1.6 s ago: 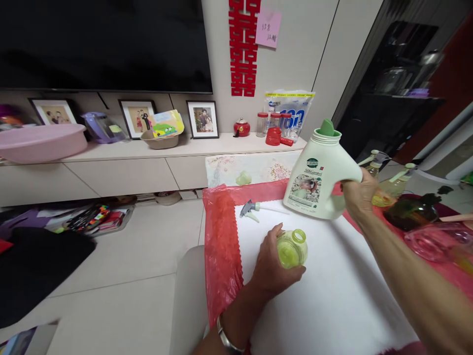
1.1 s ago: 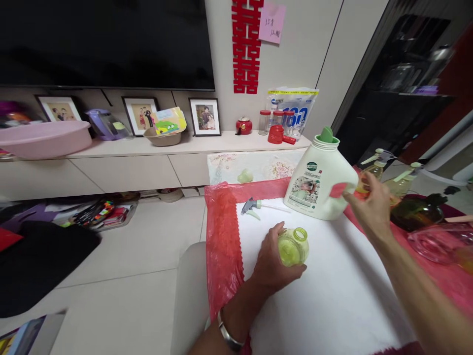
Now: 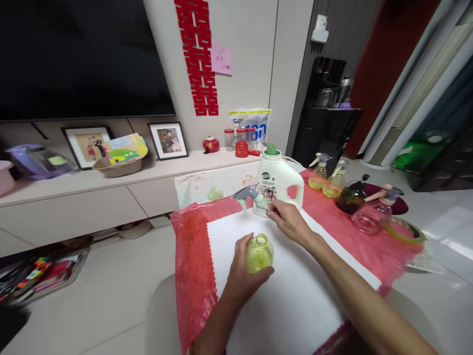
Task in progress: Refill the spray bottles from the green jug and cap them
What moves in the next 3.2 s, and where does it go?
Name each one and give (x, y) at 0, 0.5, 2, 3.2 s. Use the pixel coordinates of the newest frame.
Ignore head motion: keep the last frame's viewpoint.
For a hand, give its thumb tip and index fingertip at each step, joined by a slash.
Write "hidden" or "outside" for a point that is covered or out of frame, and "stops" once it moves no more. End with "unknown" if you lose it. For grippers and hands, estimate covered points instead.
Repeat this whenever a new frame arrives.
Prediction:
grey trigger spray head with tube: (246, 194) (294, 202) (246, 200) (262, 234)
left hand: (269, 268)/(252, 235) (269, 266)/(254, 237) (250, 192)/(237, 180) (262, 230)/(260, 222)
right hand: (267, 213)/(270, 214) (300, 232)/(297, 233) (292, 242)/(286, 236) (273, 253)/(264, 232)

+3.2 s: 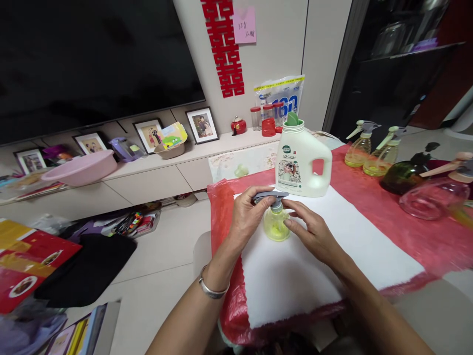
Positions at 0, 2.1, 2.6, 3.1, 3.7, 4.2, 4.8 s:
grey trigger spray head with tube: (271, 197) (273, 199) (275, 194) (276, 193) (280, 197) stops
right hand: (285, 218)/(279, 201) (273, 209)/(272, 202) (274, 210)/(273, 200) stops

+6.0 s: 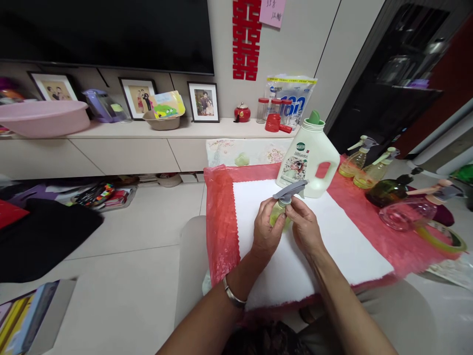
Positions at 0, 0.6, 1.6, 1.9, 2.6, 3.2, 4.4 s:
grey trigger spray head with tube: (290, 191) (290, 191) (291, 193) (290, 193) (291, 196) (293, 200) (285, 195)
right hand: (285, 206)/(281, 197) (284, 206)/(281, 198) (284, 208)/(283, 197) (281, 208)/(283, 198) (281, 213)/(282, 197) (283, 211)/(282, 197) (281, 207)/(295, 173)

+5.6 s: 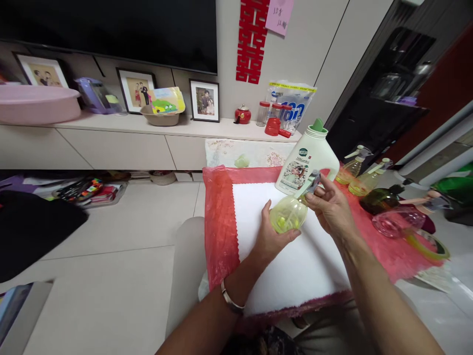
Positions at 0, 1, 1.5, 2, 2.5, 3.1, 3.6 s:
round yellow-green bottle: (288, 215) (289, 215) (291, 216) (339, 214) (369, 199) (365, 201) hidden
grey trigger spray head with tube: (313, 183) (306, 189) (311, 192) (362, 181) (389, 171) (379, 180) hidden
left hand: (300, 230)/(272, 200) (278, 214)/(282, 204) (286, 216)/(284, 203) (291, 224)/(283, 209) (288, 223)/(286, 210) (287, 220)/(286, 210) (286, 220)/(286, 211)
right hand: (304, 196)/(308, 172) (302, 200)/(302, 191) (305, 208)/(314, 200) (351, 195)/(357, 191) (379, 184)/(383, 181) (372, 185)/(383, 186) unknown

